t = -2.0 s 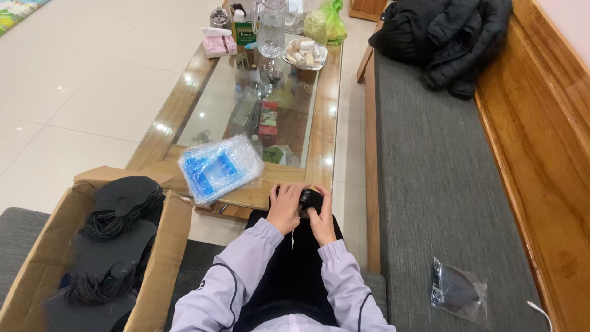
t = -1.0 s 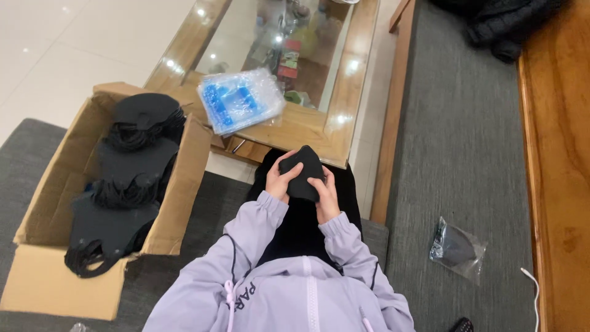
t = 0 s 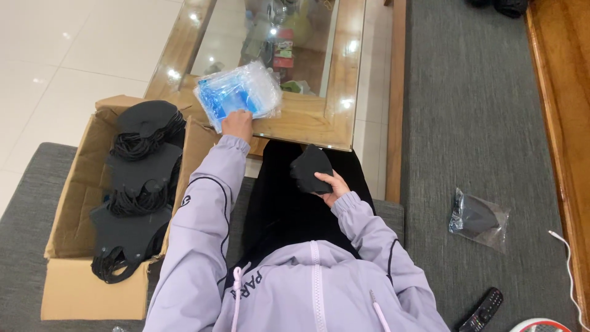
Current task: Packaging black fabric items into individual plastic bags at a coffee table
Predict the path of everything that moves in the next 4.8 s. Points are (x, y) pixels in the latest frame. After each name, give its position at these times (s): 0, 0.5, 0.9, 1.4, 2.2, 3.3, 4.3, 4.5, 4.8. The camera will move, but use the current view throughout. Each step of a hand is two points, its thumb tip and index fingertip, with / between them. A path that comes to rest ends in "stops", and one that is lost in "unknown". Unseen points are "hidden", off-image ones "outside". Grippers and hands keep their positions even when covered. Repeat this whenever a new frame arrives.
stack of black masks: (312, 170) (340, 157) (341, 148) (334, 143) (327, 150) (310, 165) (317, 118) (317, 118) (319, 124)
clear plastic bag with blue strip: (238, 96) (294, 123) (290, 124) (295, 119) (307, 128) (308, 165) (317, 116) (318, 115) (319, 120)
left hand: (248, 120)/(248, 119) (298, 151)/(299, 138) (313, 138)/(303, 132) (307, 140)/(305, 138) (306, 147)/(273, 132) (306, 165)/(304, 150) (314, 129)/(310, 104) stops
right hand: (314, 172)/(317, 163) (342, 159)/(349, 157) (340, 151)/(351, 147) (331, 147)/(341, 142) (321, 148)/(330, 141) (319, 157)/(331, 137) (322, 130)/(337, 106) (322, 130)/(335, 106) (319, 134)/(337, 108)

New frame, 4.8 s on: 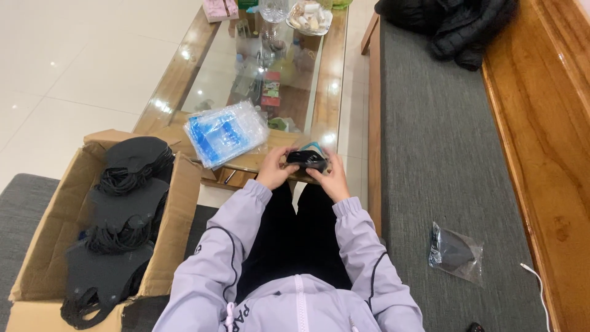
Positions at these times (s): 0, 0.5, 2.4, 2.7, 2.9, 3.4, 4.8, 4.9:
stack of black masks: (306, 161) (371, 187) hidden (464, 300) (455, 282) stops
clear plastic bag with blue strip: (307, 158) (390, 187) hidden (463, 296) (455, 281) stops
stack of black masks: (136, 163) (136, 163) (136, 163) (136, 163) (136, 163) (136, 163) (124, 110) (146, 103)
left hand: (300, 167)/(295, 145) (288, 205)/(289, 195) (287, 206)/(291, 200) (288, 205)/(291, 197) (290, 208)/(290, 191) (102, 143)/(78, 130) (107, 104)/(75, 89) (129, 98)/(102, 76)
right hand: (306, 170)/(322, 146) (383, 186)/(398, 188) unknown

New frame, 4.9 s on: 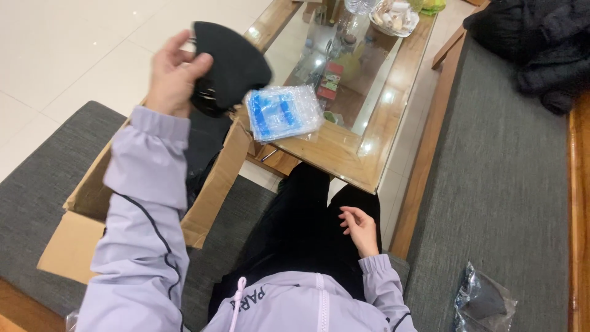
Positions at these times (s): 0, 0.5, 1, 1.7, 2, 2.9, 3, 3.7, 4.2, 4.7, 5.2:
stack of black masks: (226, 69) (339, 171) (352, 162) (353, 164) (356, 163) (321, 182) (318, 183) (308, 180) (311, 180) (315, 179) (317, 180)
single black mask: hidden hidden hidden hidden hidden hidden hidden (335, 176) (356, 168) (364, 171) (363, 170)
left hand: (211, 60)/(194, 34) (327, 164)/(324, 132) (348, 165)/(355, 147) (345, 170)/(360, 148) (343, 190)/(334, 170) (331, 189)/(323, 180) (330, 189)/(322, 180) (329, 189)/(319, 179) (321, 185)/(319, 178) (323, 187)/(321, 177) (326, 187)/(319, 174)
right hand: (346, 212)/(340, 208) (371, 180)/(351, 171) (353, 172)/(362, 163) (358, 175)/(360, 162) (360, 173)/(368, 166) (335, 193)/(354, 176) (336, 193)/(354, 175) (337, 192)/(336, 189) (365, 181)/(368, 182) (366, 185)/(379, 176) (360, 190)/(364, 178)

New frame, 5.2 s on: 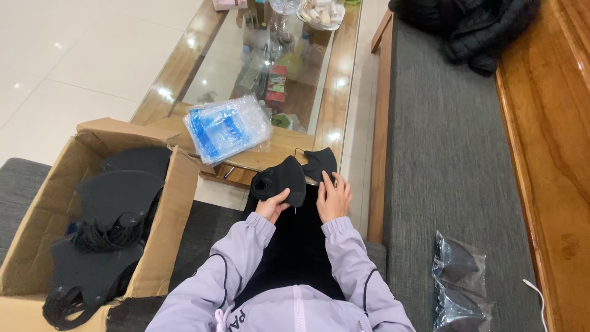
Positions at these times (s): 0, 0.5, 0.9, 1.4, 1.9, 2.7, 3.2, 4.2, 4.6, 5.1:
single black mask: hidden hidden hidden hidden (289, 173) (320, 164) stops
right hand: (321, 184)/(323, 172) (298, 186)/(306, 168) (289, 175)/(299, 151) (288, 171)/(289, 170) (291, 191)/(289, 184) (328, 178)/(333, 174) (327, 180)/(337, 171) (326, 182)/(330, 172) (323, 182)/(326, 172) (300, 186)/(313, 166)

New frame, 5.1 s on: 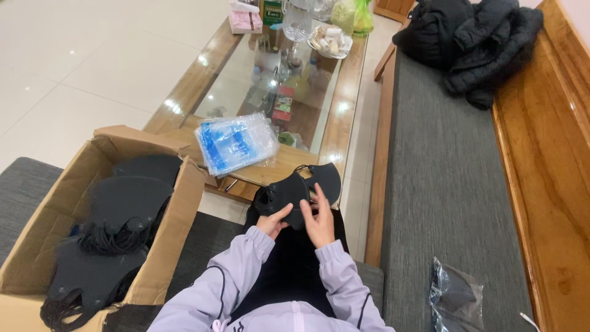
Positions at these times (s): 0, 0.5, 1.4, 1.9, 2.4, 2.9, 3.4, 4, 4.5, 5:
single black mask: hidden hidden (292, 192) (294, 197) (322, 183) stops
left hand: (293, 206)/(284, 194) (301, 216)/(288, 202) (293, 207)/(281, 196) (291, 211)/(282, 200) (286, 208)/(282, 199) (289, 209)/(282, 197) (290, 209)/(278, 197) (287, 205)/(279, 196) (289, 209)/(279, 202) (297, 217)/(285, 210)
right hand: (303, 203)/(317, 184) (301, 202)/(313, 180) (295, 208)/(295, 204) (309, 202)/(311, 197) (332, 194)/(336, 190) (331, 196)/(336, 188) (331, 198)/(337, 186) (303, 216)/(302, 211) (310, 212)/(307, 207) (307, 189)/(310, 177)

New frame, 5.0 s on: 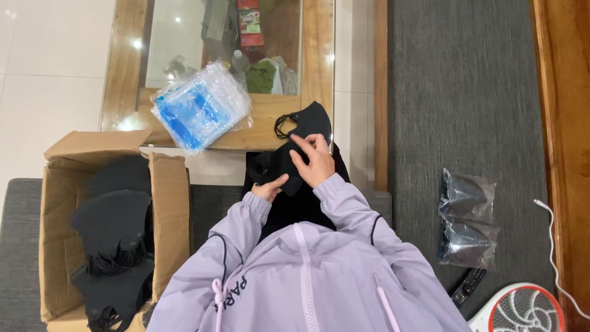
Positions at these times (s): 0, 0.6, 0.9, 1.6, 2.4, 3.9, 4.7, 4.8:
single black mask: hidden (292, 156) (315, 130) (311, 127) (312, 121) (317, 121) (317, 121) hidden
single black mask: hidden hidden hidden hidden hidden hidden (292, 146) (308, 131)
left hand: (293, 174)/(281, 166) (291, 175)/(276, 169) (275, 172)/(266, 167) (274, 176)/(267, 170) (284, 172)/(273, 171) (299, 176)/(289, 168) (286, 168)/(271, 162) (280, 168)/(265, 164)
right hand: (293, 153)/(293, 139) (302, 159)/(301, 152) (326, 134)/(326, 131) (325, 130)/(326, 121) (312, 141)/(314, 122) (298, 151)/(294, 147) (309, 144)/(310, 138) (320, 135)/(321, 132)

